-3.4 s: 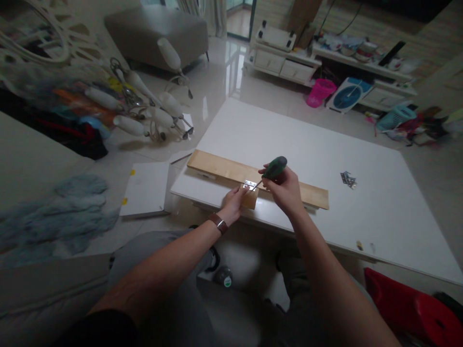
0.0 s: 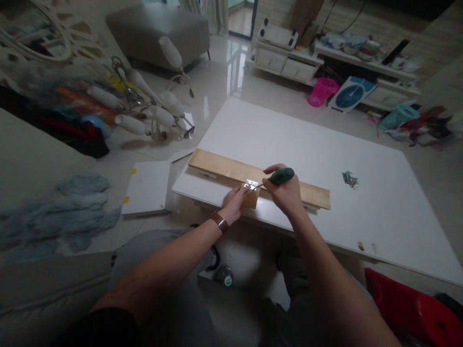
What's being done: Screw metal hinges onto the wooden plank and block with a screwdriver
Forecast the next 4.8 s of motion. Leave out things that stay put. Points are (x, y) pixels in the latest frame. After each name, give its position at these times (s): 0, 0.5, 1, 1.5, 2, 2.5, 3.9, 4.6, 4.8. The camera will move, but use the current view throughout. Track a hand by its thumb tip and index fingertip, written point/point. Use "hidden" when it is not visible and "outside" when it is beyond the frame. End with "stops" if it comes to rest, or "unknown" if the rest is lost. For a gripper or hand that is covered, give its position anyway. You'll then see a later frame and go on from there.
green-handled screwdriver: (275, 179) (270, 168) (274, 177) (271, 169) (275, 176) (274, 172) (276, 177) (275, 173) (271, 167)

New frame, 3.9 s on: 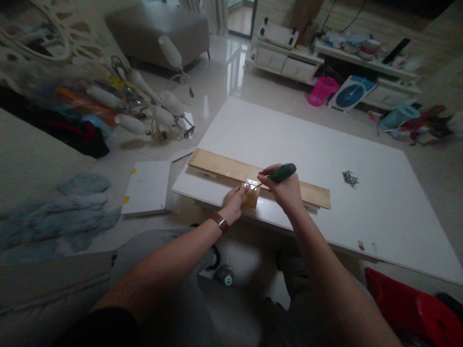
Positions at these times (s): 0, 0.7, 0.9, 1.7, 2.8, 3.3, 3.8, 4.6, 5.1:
green-handled screwdriver: (276, 176) (275, 172) (271, 167) (270, 167) (275, 176) (270, 170) (273, 171) (274, 175) (270, 169)
right hand: (259, 177)/(263, 174) (262, 176)/(266, 167) (264, 176)/(268, 168) (264, 176)/(269, 167) (260, 176)/(266, 170) (261, 177)/(268, 170) (261, 178)/(264, 169) (258, 177)/(263, 170) (262, 176)/(268, 170)

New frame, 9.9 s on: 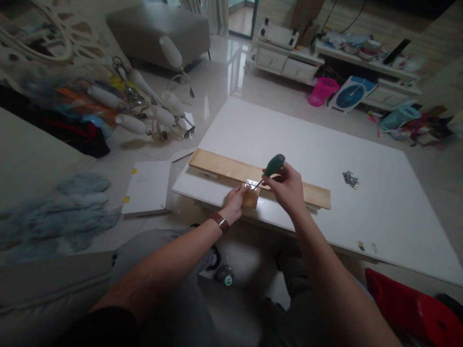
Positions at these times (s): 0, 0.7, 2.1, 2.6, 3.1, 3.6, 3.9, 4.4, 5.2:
green-handled screwdriver: (270, 170) (270, 169) (270, 171) (291, 165) (318, 179) (309, 199) (304, 198) (305, 195) (310, 187)
left hand: (252, 186)/(249, 186) (252, 186)/(249, 186) (252, 186)/(249, 186) (252, 187)/(249, 189) (247, 187)/(242, 186) (244, 186)/(241, 186) (243, 185)/(238, 185) (245, 185)/(240, 182) (272, 209)/(272, 195)
right hand: (263, 178)/(267, 170) (262, 178)/(263, 170) (262, 177)/(266, 173) (279, 166)/(285, 164) (306, 179)/(312, 177) (304, 202)/(306, 199) (300, 201)/(300, 200) (300, 198)/(302, 196) (300, 188)/(307, 187)

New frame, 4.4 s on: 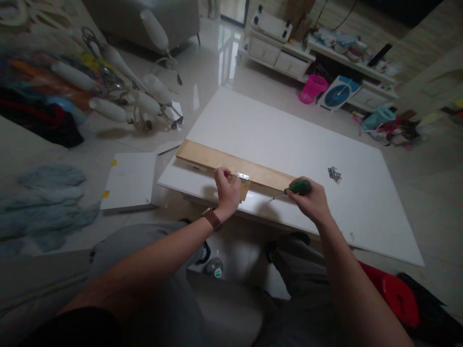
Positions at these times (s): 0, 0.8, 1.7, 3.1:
green-handled screwdriver: (294, 188) (298, 180) (295, 181) (276, 165)
left hand: (235, 179)/(230, 175) (261, 203)/(262, 188) (261, 199)/(261, 207) (232, 181)/(235, 184)
right hand: (288, 191)/(291, 189) (289, 181)/(296, 180) (286, 181)/(292, 180) (265, 162)/(274, 159)

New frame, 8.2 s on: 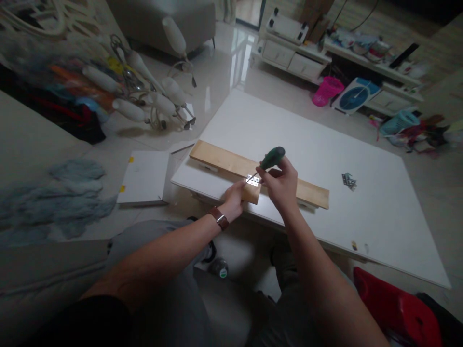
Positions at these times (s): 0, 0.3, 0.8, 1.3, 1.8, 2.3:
green-handled screwdriver: (267, 162) (272, 170) (265, 169) (265, 162) (271, 170) (266, 160)

